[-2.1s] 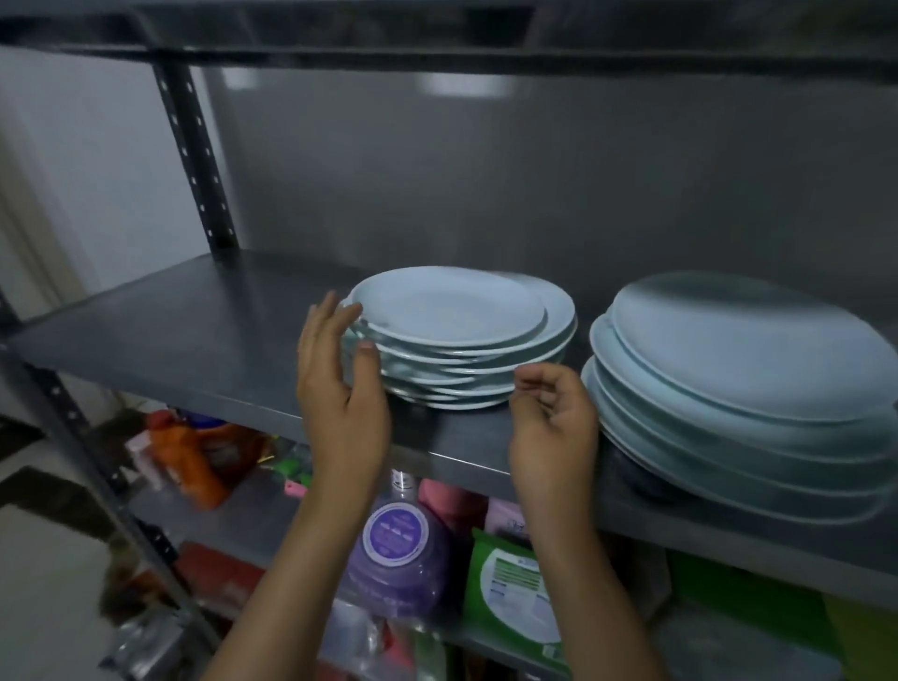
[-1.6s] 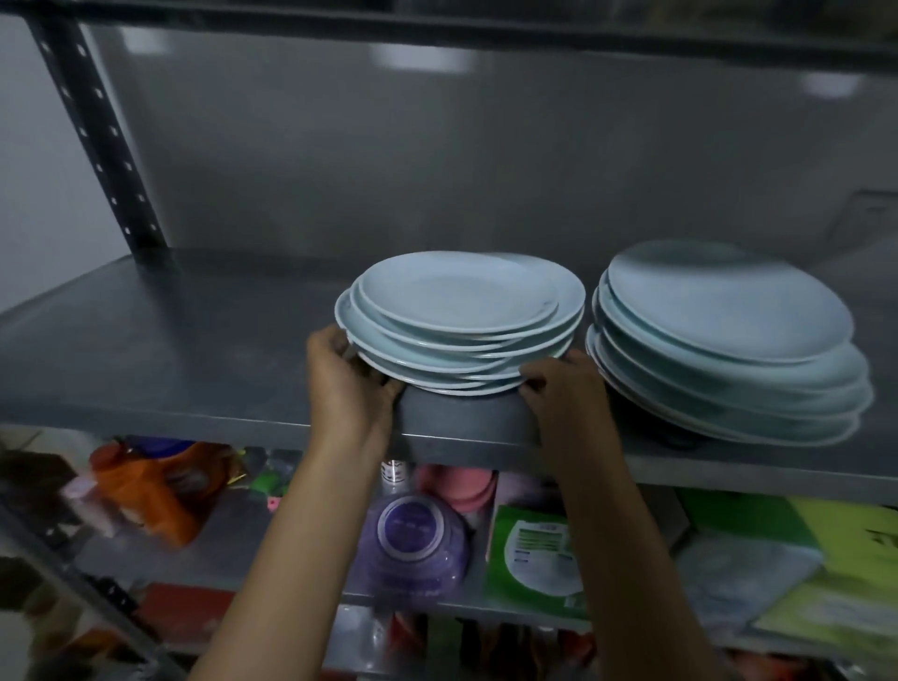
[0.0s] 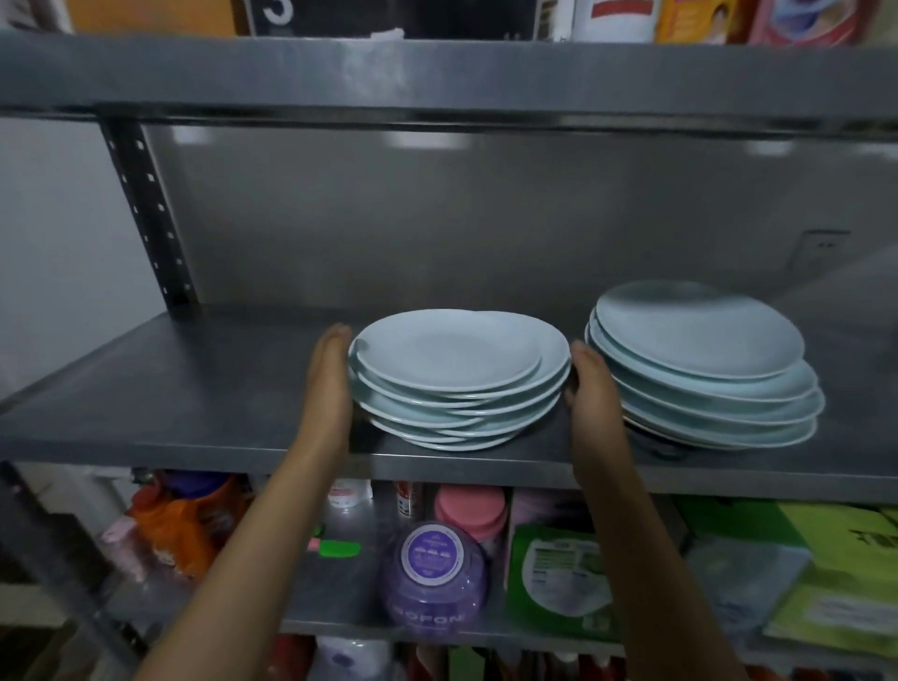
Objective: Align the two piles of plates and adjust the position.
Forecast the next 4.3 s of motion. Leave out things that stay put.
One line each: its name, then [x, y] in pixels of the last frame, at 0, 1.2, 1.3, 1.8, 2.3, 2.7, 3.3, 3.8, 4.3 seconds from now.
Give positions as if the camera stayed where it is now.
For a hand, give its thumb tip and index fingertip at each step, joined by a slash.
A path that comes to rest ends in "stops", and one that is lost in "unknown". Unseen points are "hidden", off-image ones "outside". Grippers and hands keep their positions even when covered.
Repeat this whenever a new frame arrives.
left hand: [350, 325]/[363, 337] [383, 330]/[390, 319] [382, 331]/[389, 320] [381, 340]/[395, 328] [387, 343]/[410, 339] [381, 341]/[413, 347] [390, 340]/[409, 348] [389, 346]/[392, 335] [423, 299]/[414, 272]
right hand: [568, 343]/[547, 347] [544, 336]/[534, 319] [539, 333]/[530, 322] [531, 341]/[519, 339] [529, 342]/[517, 340] [531, 344]/[519, 335] [519, 349]/[517, 335] [516, 357]/[519, 341] [567, 332]/[567, 315]

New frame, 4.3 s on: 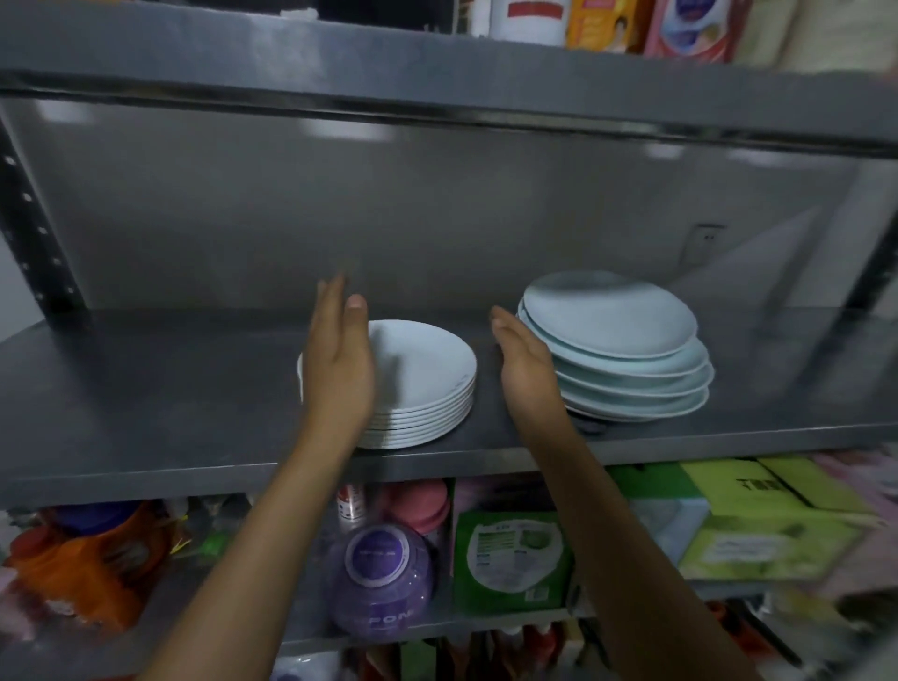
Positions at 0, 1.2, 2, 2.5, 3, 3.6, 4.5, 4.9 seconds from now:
stack of pale plates with printed mark: [615, 345] [623, 347] [601, 358] [607, 360] [618, 361] [617, 360] [599, 361] [608, 362]
left hand: [350, 296]/[339, 268] [577, 383]/[590, 374] [524, 357]/[541, 349] [532, 369]/[559, 361] [522, 354]/[549, 346] [533, 335]/[512, 327] [517, 306]/[510, 313] [540, 315]/[535, 319]
right hand: [495, 323]/[494, 307] [720, 336]/[671, 356] [710, 360]/[670, 399] [723, 345]/[662, 374] [734, 358]/[673, 393] [752, 307]/[712, 317] [687, 321]/[659, 304] [687, 324]/[657, 310]

